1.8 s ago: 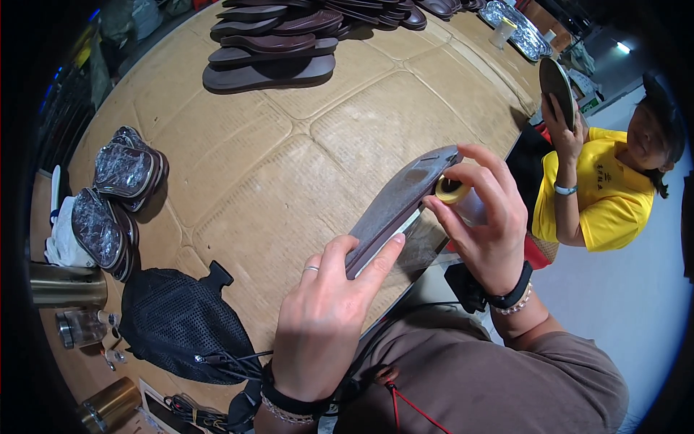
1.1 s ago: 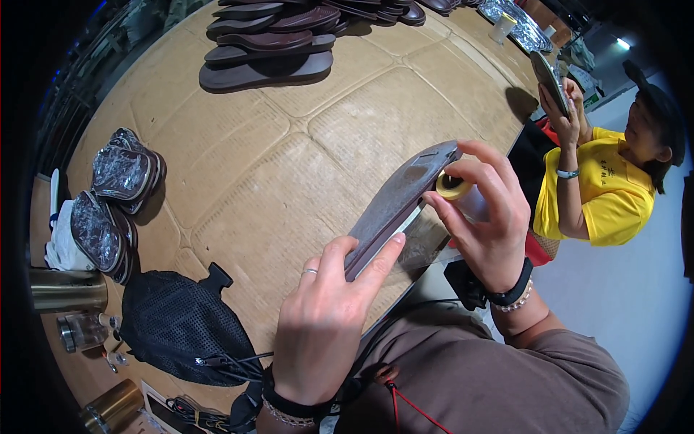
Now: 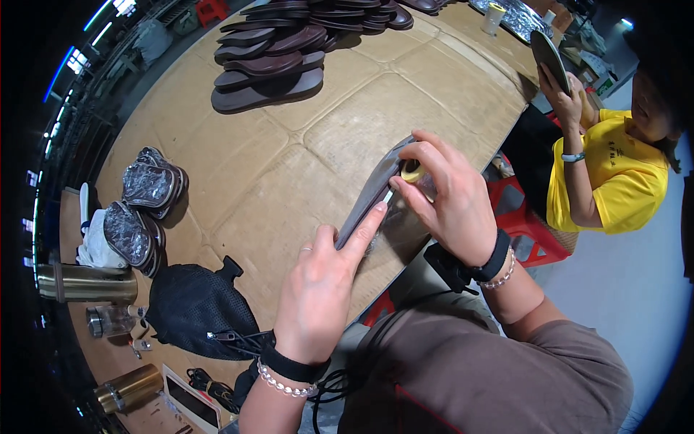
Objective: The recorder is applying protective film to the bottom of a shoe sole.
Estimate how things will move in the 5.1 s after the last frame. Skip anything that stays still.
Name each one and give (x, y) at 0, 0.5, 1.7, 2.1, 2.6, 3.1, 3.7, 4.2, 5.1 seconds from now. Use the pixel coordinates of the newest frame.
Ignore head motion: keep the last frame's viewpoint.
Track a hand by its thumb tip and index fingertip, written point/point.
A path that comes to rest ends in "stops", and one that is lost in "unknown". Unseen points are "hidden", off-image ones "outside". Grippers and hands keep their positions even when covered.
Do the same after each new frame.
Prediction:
dark brown shoe sole: (363, 206) (354, 225) (371, 203) (371, 207) (370, 207) (369, 206) (356, 230) (354, 236) (362, 226)
clear film roll with yellow edge: (421, 178) (418, 177) (447, 171) (452, 178) (452, 178) (446, 175) (424, 202) (422, 207) (448, 200)
left hand: (326, 273)/(373, 211) (334, 297)/(348, 251) (356, 268)/(382, 211) (360, 266)/(392, 213) (364, 268)/(387, 217) (364, 268)/(387, 214) (310, 291)/(359, 241) (345, 273)/(385, 218) (351, 272)/(382, 224)
right hand: (399, 182)/(409, 159) (397, 181)/(407, 157) (423, 181)/(434, 144) (436, 184)/(441, 151) (431, 185)/(441, 152) (430, 180)/(439, 148) (404, 213)/(413, 183) (401, 212)/(421, 197) (423, 210)/(441, 178)

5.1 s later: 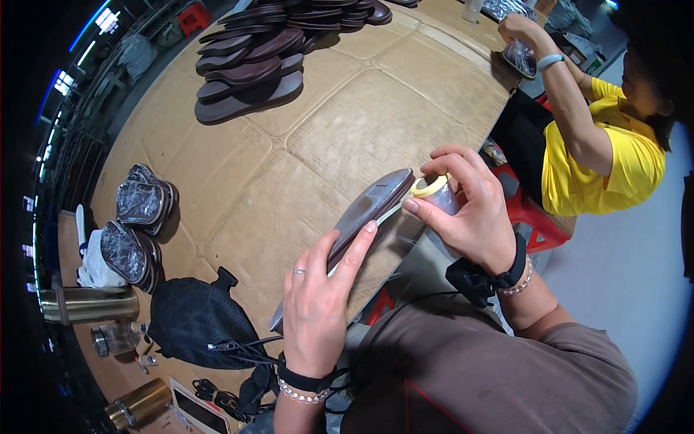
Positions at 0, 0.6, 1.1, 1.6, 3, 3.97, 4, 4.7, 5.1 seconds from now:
dark brown shoe sole: (349, 228) (350, 226) (350, 225) (336, 230) (345, 229) (346, 228) (346, 227) (338, 243) (335, 249)
clear film roll with yellow edge: (436, 194) (434, 189) (429, 189) (412, 196) (426, 200) (420, 186) (420, 185) (421, 201) (431, 181)
left hand: (341, 275)/(369, 224) (330, 282)/(369, 227) (325, 286)/(366, 225) (318, 279)/(359, 218) (335, 275)/(373, 225) (328, 278)/(369, 222) (328, 278)/(368, 222) (331, 299)/(310, 188) (329, 301)/(313, 210)
right hand: (410, 206)/(427, 172) (410, 196)/(429, 169) (406, 194)/(406, 158) (389, 201)/(395, 182) (403, 203)/(419, 184) (392, 200)/(392, 185) (392, 200)/(392, 186) (391, 220)/(389, 187) (402, 201)/(397, 172)

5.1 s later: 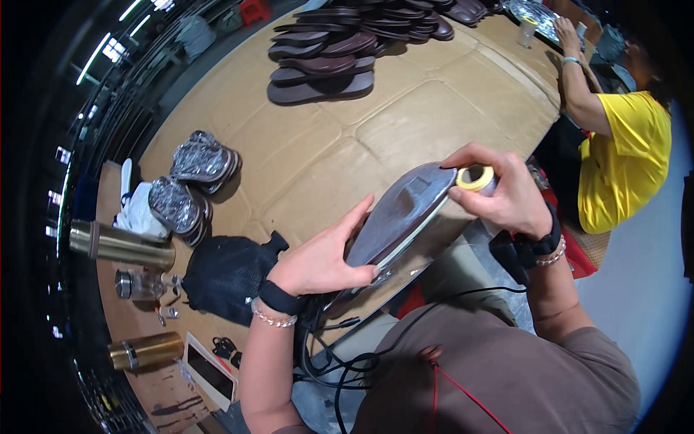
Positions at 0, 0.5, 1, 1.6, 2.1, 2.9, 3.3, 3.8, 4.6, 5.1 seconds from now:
dark brown shoe sole: (388, 228) (385, 235) (397, 221) (438, 199) (429, 194) (428, 208) (440, 214) (429, 216) (433, 216) (424, 255)
clear film roll with yellow edge: (478, 179) (469, 183) (480, 188) (511, 185) (509, 150) (520, 181) (533, 178) (519, 181) (527, 168) (512, 223)
left hand: (373, 275)/(370, 194) (346, 299)/(356, 215) (395, 258)/(389, 179) (456, 225)/(438, 152) (448, 222)/(441, 130) (428, 267)/(451, 135) (465, 252)/(457, 140) (445, 252)/(451, 133) (451, 261)/(451, 136) (446, 298)/(445, 176)
right hand: (453, 192)/(450, 169) (444, 198)/(442, 174) (453, 203)/(453, 174) (481, 225)/(465, 149) (473, 176)/(476, 111) (470, 218)/(475, 116) (490, 205)/(491, 112) (477, 227)/(480, 116) (484, 195)/(503, 115) (469, 266)/(481, 177)

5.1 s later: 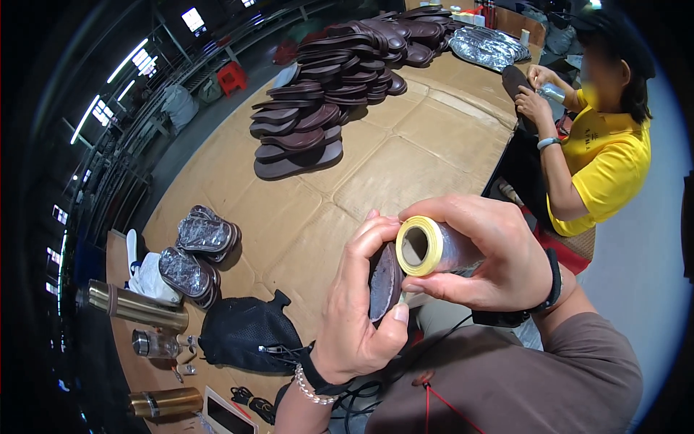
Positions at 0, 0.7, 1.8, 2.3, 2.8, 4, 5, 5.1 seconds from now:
dark brown shoe sole: (384, 284) (391, 303) (390, 320) (392, 317) (396, 318) (392, 341) (393, 356) (395, 356)
clear film roll with yellow edge: (439, 247) (448, 248) (444, 259) (444, 255) (473, 265) (441, 296) (442, 302) (442, 302)
left hand: (407, 313)/(391, 225) (414, 325)/(390, 244) (414, 336)/(378, 271) (415, 334)/(373, 271) (420, 332)/(376, 270) (415, 351)/(372, 302) (428, 375)/(350, 313) (428, 377)/(350, 314)
right hand: (415, 285)/(408, 222) (422, 285)/(425, 226) (422, 291)/(430, 242) (422, 287)/(439, 243) (445, 296)/(459, 245) (422, 326)/(424, 276) (424, 329)/(433, 288) (424, 329)/(433, 291)

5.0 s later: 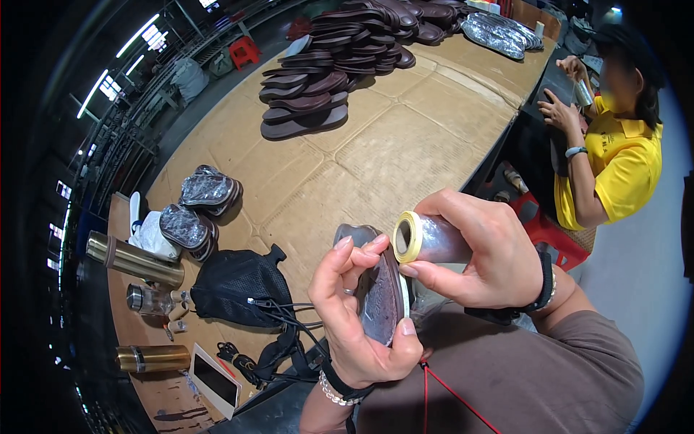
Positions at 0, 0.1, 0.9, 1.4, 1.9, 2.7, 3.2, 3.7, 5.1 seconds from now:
dark brown shoe sole: (377, 291) (379, 291) (377, 238) (382, 198) (380, 191) (385, 200) (384, 201) (384, 200) hidden
clear film roll with yellow edge: (432, 240) (432, 241) (431, 193) (404, 226) (401, 248) (425, 223) (425, 225) (425, 224) (431, 214)
left hand: (414, 321)/(336, 238) (414, 323)/(336, 239) (382, 278)/(327, 175) (383, 268)/(360, 213) (382, 272)/(398, 198) (393, 267)/(407, 199) stops
right hand: (412, 267)/(423, 224) (412, 268)/(423, 228) (408, 224)/(400, 177) (394, 243)/(389, 207) (398, 264)/(380, 224) (414, 246)/(413, 208) (415, 240)/(416, 208) (416, 239)/(417, 205) (417, 230)/(421, 197)

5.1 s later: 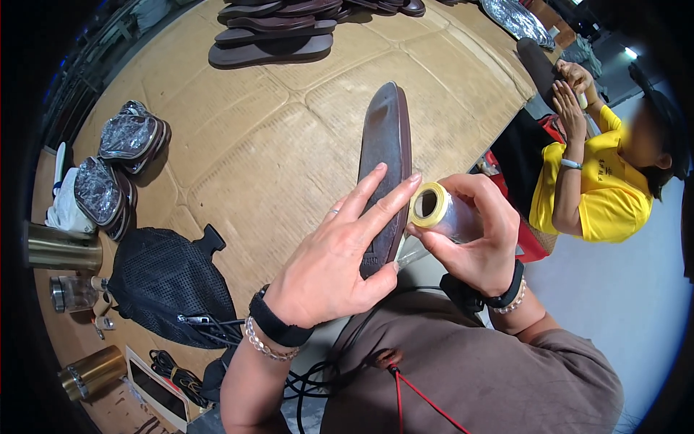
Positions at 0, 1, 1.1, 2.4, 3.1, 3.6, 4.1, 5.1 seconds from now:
clear film roll with yellow edge: (447, 213) (435, 210) (442, 203) (437, 202) (441, 178) (437, 179) (430, 180) (432, 165)
right hand: (420, 229)/(440, 189) (415, 237)/(419, 183) (419, 231)/(427, 177) (417, 221)/(434, 173) (410, 199)/(437, 165) (411, 198)/(438, 161) (409, 196)/(435, 162) (413, 180)/(430, 149)

